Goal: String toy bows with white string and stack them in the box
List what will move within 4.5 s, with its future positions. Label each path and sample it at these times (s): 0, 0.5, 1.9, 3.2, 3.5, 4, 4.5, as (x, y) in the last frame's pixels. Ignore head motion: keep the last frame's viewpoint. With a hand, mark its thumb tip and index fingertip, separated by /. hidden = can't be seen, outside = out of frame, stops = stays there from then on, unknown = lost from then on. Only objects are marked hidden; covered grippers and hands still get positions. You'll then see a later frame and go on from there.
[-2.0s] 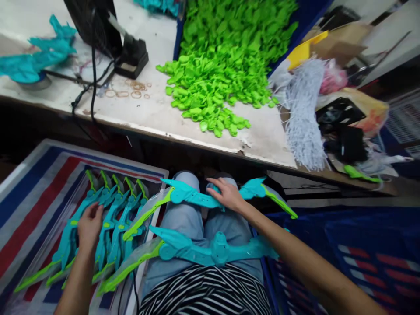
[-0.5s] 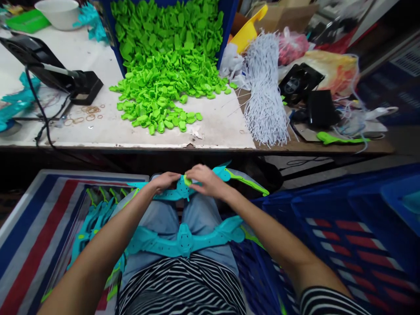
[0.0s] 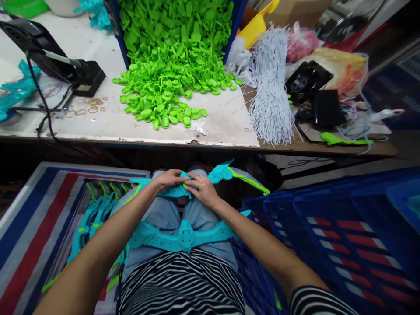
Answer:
teal and green toy bow: (184, 186) (186, 186) (192, 186) (191, 187) (191, 187) (188, 180) (184, 188)
small green plastic cap: hidden hidden (194, 112) (192, 190) (191, 192) hidden hidden
left hand: (192, 179)/(188, 179) (189, 181)/(187, 174) (190, 194)/(194, 181) (196, 184)/(187, 187) (196, 187)/(188, 184) (186, 187)/(193, 181) (186, 245)/(187, 218)
right hand: (186, 187)/(184, 183) (190, 152)/(187, 152) (194, 116)/(192, 112) (192, 192)/(189, 188) (190, 194)/(191, 176) (198, 133)/(195, 132) (209, 130)/(208, 134)

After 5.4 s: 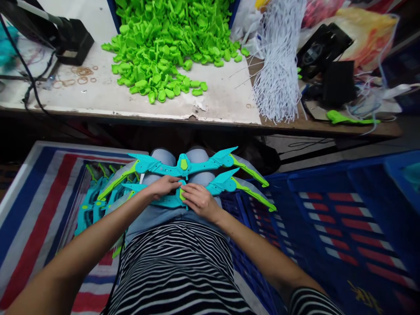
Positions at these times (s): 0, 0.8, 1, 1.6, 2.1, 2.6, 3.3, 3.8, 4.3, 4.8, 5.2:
small green plastic cap: hidden hidden hidden hidden hidden hidden hidden hidden hidden (205, 100) (221, 101)
left hand: (187, 183)/(184, 188) (186, 187)/(184, 187) (185, 188)/(185, 187) (185, 190)/(186, 184) (186, 194)/(177, 178) (183, 194)/(176, 180) (184, 194)/(176, 180) (188, 189)/(180, 193) (183, 205)/(183, 187) (184, 208)/(181, 198) (188, 199)/(181, 203)
right hand: (184, 200)/(180, 195) (180, 198)/(178, 180) (180, 199)/(178, 178) (182, 200)/(176, 181) (187, 198)/(178, 179) (185, 199)/(178, 181) (185, 199)/(179, 182) (179, 199)/(178, 181) (197, 136)/(193, 134) (208, 98)/(206, 104) (220, 105)/(220, 101)

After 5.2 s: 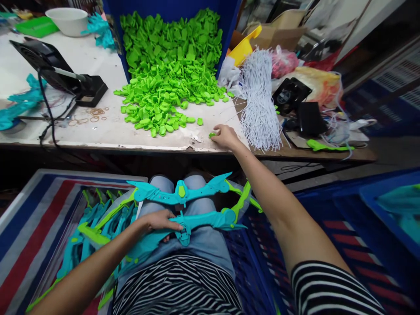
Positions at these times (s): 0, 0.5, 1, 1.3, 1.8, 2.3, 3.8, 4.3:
teal and green toy bow: (181, 193) (181, 193) (181, 193) (181, 193) (181, 193) (181, 193) (163, 197) (169, 198)
teal and green toy bow: (183, 227) (183, 229) (181, 229) (181, 232) (179, 235) (180, 232) (157, 231) (166, 235)
small green plastic cap: (181, 191) (181, 191) (181, 191) (181, 191) (181, 191) (181, 191) (166, 188) (170, 194)
small green plastic cap: (213, 134) (210, 136) (209, 148) (182, 231) (180, 234) (181, 235) hidden hidden
left hand: (186, 230)/(179, 234) (186, 229)/(178, 231) (183, 220)/(180, 226) (183, 220)/(181, 226) (183, 220)/(177, 227) (188, 228)/(180, 226) (168, 206)/(177, 192) (194, 216)/(196, 206)
right hand: (213, 137)/(212, 134) (207, 138)/(208, 130) (205, 154)/(202, 151) (184, 238)/(179, 233) (182, 240)/(175, 236) (178, 238)/(180, 214) (253, 135)/(254, 136) (267, 244)/(267, 246)

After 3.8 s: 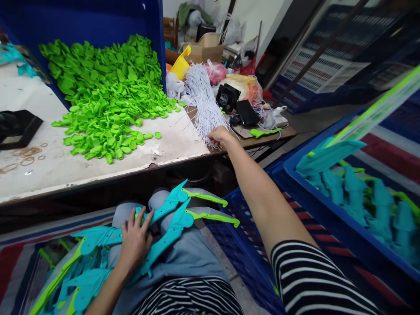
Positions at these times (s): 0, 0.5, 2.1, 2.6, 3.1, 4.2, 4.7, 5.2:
teal and green toy bow: (138, 265) (142, 267) (145, 262) (142, 262) (143, 272) (141, 275) stops
small green plastic cap: hidden hidden (144, 256) (142, 261) (142, 267) hidden hidden (140, 270)
white string: hidden (225, 184) (167, 266) outside stops
white string: hidden hidden hidden hidden hidden (221, 173) (219, 186) (153, 238)
left hand: (145, 230)/(153, 212) (171, 233)/(171, 221) unknown
right hand: (206, 138)/(208, 138) (239, 234)/(241, 234) (238, 232)/(234, 224) (217, 162)/(213, 162) (206, 145)/(206, 140) (229, 207)/(226, 210) (226, 212)/(226, 200) (224, 206)/(224, 191)

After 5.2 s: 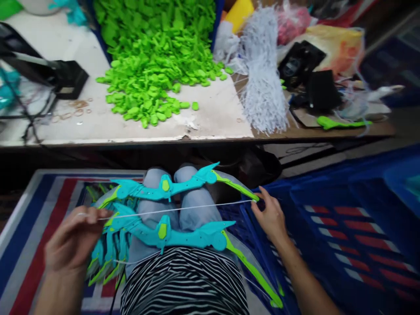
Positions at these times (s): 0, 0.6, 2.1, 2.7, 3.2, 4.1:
teal and green toy bow: (165, 188) (170, 183) (147, 187) (148, 193) (151, 191) (153, 193)
white string: (177, 209) (173, 216) (143, 195) (149, 196) (158, 184) (182, 187)
left hand: (84, 212)/(84, 221) (109, 212)/(118, 216) (65, 178)/(73, 177) (77, 190)/(77, 191) (61, 180)/(61, 182) (54, 184)/(58, 184)
right hand: (254, 199)/(258, 184) (145, 190)/(134, 181) (125, 177)/(121, 174) (77, 169)/(83, 173) (67, 191)/(69, 195) (56, 183)/(53, 186)

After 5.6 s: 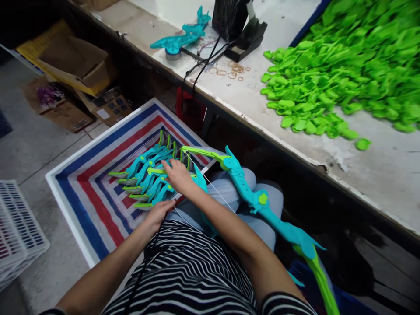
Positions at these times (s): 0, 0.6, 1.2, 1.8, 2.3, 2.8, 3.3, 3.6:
teal and green toy bow: (209, 219) (232, 243) (232, 245) (234, 247) (229, 244) (226, 237) (235, 252) (231, 254)
white string: (180, 216) (167, 225) (174, 223) (177, 222) (183, 223) (200, 227) (247, 267) (250, 272)
left hand: (177, 201)/(176, 206) (167, 169)/(165, 168) (172, 160)/(173, 164) (172, 160)/(173, 164) (182, 159)/(178, 156) (182, 160)/(178, 158) (186, 147)/(183, 150) (178, 143)/(173, 146)
right hand: (166, 176)/(160, 165) (179, 182)/(180, 172) (180, 180)/(181, 171) (180, 180)/(181, 171) (180, 169)/(178, 159) (185, 148)/(187, 154) (179, 163)/(177, 168) (180, 155)/(178, 161)

